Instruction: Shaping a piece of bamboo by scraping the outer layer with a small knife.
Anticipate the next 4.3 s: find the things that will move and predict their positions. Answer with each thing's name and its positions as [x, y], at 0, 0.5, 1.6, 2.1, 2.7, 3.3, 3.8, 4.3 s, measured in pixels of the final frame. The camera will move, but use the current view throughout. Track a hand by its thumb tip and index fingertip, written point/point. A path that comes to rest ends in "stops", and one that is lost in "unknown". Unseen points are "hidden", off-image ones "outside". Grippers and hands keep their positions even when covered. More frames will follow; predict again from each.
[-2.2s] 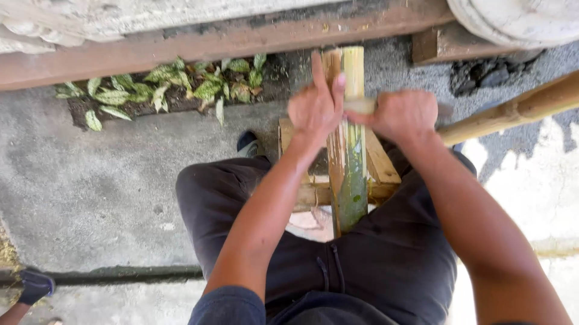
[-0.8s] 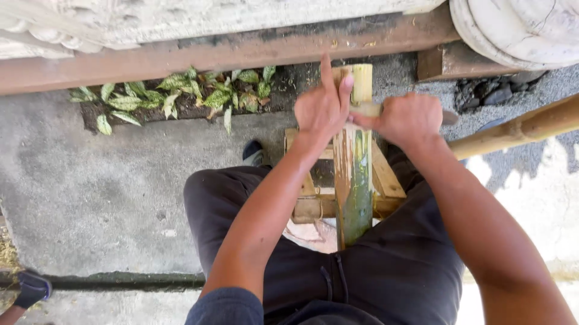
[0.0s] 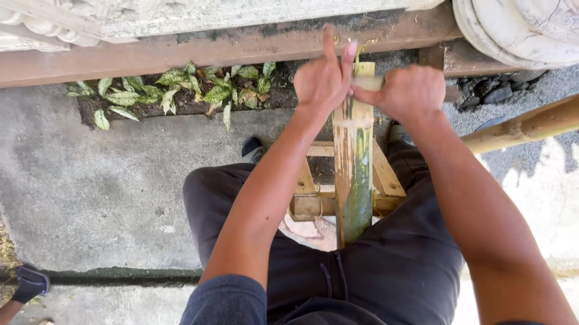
steel knife with dark handle: [375, 84] [374, 92] [375, 91] [379, 122] [366, 102] [368, 127] [367, 111] [369, 127]
left hand: [352, 53]/[323, 32] [352, 55]/[325, 34] [350, 58]/[319, 32] [362, 90]/[325, 55] [350, 66]/[312, 30] [334, 99]/[316, 79] [339, 87]/[317, 66] [339, 95]/[316, 71]
right hand: [350, 100]/[397, 106] [351, 101]/[399, 112] [351, 103]/[397, 108] [354, 129]/[389, 129] [342, 109]/[379, 110] [346, 139]/[388, 134] [343, 126]/[390, 128] [345, 137]/[393, 137]

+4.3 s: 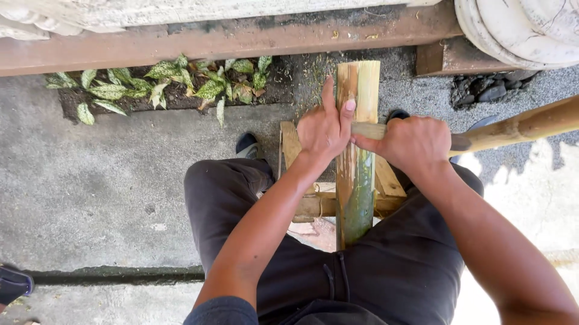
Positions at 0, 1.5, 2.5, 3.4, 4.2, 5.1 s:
steel knife with dark handle: [378, 132] [378, 121] [382, 127] [379, 100] [380, 89] [381, 101]
left hand: [349, 98]/[324, 72] [354, 91]/[329, 68] [358, 92]/[328, 66] [359, 75]/[327, 48] [359, 55]/[326, 30] [362, 60]/[328, 33]
right hand: [353, 141]/[402, 143] [355, 136]/[403, 141] [357, 136]/[401, 137] [357, 120]/[404, 127] [356, 103]/[406, 114] [357, 109]/[406, 116]

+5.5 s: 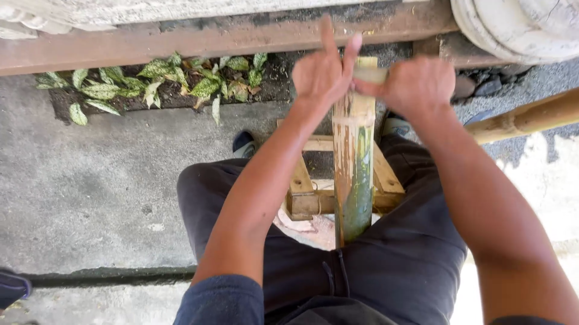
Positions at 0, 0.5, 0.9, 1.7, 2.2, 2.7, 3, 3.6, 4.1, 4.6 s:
steel knife with dark handle: [378, 77] [378, 87] [379, 81] [380, 83] [415, 58] [450, 96] [451, 86] [446, 87] [443, 90] [386, 144]
partly scraped green bamboo piece: [355, 153] [355, 153] [355, 153] [355, 153] [355, 153] [352, 157] [353, 159] [365, 166] [351, 160] [358, 162]
left hand: [360, 48]/[322, 23] [358, 40]/[323, 19] [358, 41]/[323, 18] [364, 37]/[324, 13] [358, 65]/[332, 31] [318, 86]/[324, 96] [339, 89]/[320, 104] [395, 124]/[381, 85] [403, 188]/[388, 176] [341, 135]/[329, 144]
right hand: [353, 97]/[404, 103] [354, 91]/[404, 98] [353, 91]/[405, 101] [356, 88]/[401, 93] [419, 80]/[415, 121] [423, 110]/[429, 125] [427, 105]/[427, 119] [427, 109]/[424, 123] [421, 108]/[422, 124] [377, 149]/[413, 152]

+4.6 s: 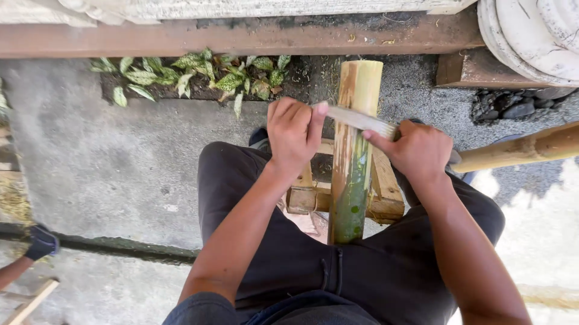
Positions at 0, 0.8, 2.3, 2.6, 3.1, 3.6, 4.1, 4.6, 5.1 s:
steel knife with dark handle: [375, 125] [362, 110] [363, 104] [363, 89] [365, 95] [365, 77] [366, 80] [366, 63] [358, 120]
left hand: [327, 107]/[317, 117] [334, 75]/[334, 74] [338, 60]/[335, 70] [340, 50]/[334, 58] [339, 52]/[334, 71] [343, 40]/[335, 63] [341, 35]/[335, 52] [343, 24]/[336, 48] [329, 84]/[322, 81]
right hand: [368, 132]/[404, 141] [339, 123]/[387, 130] [338, 112]/[388, 117] [345, 107]/[395, 118] [343, 99]/[392, 111] [340, 92]/[393, 102] [341, 86]/[396, 98] [342, 79]/[392, 88] [336, 131]/[381, 132]

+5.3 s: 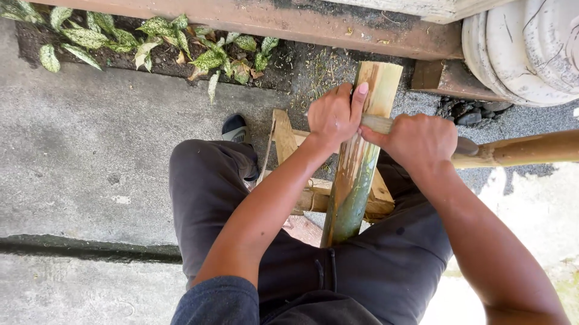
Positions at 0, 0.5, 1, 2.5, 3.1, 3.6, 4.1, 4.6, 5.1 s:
steel knife with dark handle: [384, 125] [385, 116] [384, 115] [391, 69] [381, 131] [378, 135] [377, 134] [379, 125] [381, 111]
left hand: [362, 86]/[349, 99] [365, 81]/[351, 97] [367, 75]/[352, 95] [377, 22]/[358, 58] [359, 91]/[347, 103] [356, 94]/[349, 103] [355, 92]/[347, 104] [360, 84]/[348, 101] [363, 66]/[352, 92]
right hand: [360, 135]/[404, 142] [361, 130]/[407, 141] [363, 125]/[408, 134] [373, 80]/[420, 93] [356, 141]/[403, 145] [357, 145]/[405, 155] [355, 144]/[403, 156] [356, 135]/[405, 150] [360, 121]/[409, 131]

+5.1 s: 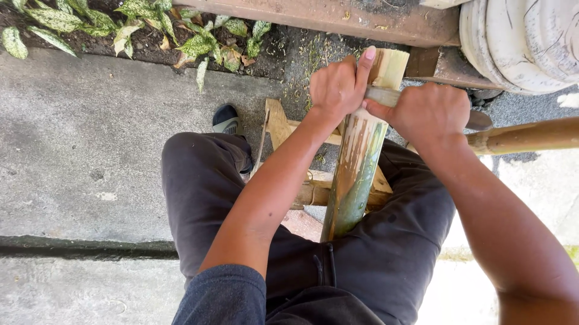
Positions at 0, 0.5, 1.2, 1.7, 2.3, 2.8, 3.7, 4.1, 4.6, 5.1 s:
steel knife with dark handle: [388, 97] [392, 74] [401, 44] [384, 120] [384, 108] [391, 70] [424, 96] [427, 93] [424, 101] [388, 113]
partly scraped green bamboo piece: [361, 146] [361, 146] [361, 146] [361, 146] [361, 146] [361, 146] [359, 141] [351, 140] stops
left hand: [370, 49]/[356, 78] [378, 21]/[359, 51] outside/[375, 12] [359, 80]/[349, 87] [362, 61]/[352, 84] [372, 21]/[357, 43] [354, 132]/[339, 121] [389, 103]/[353, 64] [346, 72]/[339, 79] [331, 107]/[322, 112]
right hand: [366, 108]/[417, 119] [373, 85]/[425, 98] [377, 59]/[425, 74] [361, 133]/[408, 137] [363, 120]/[413, 130] [366, 84]/[418, 92] [410, 112]/[405, 139] [413, 108]/[407, 135] [407, 108]/[405, 132] [393, 130]/[403, 154]

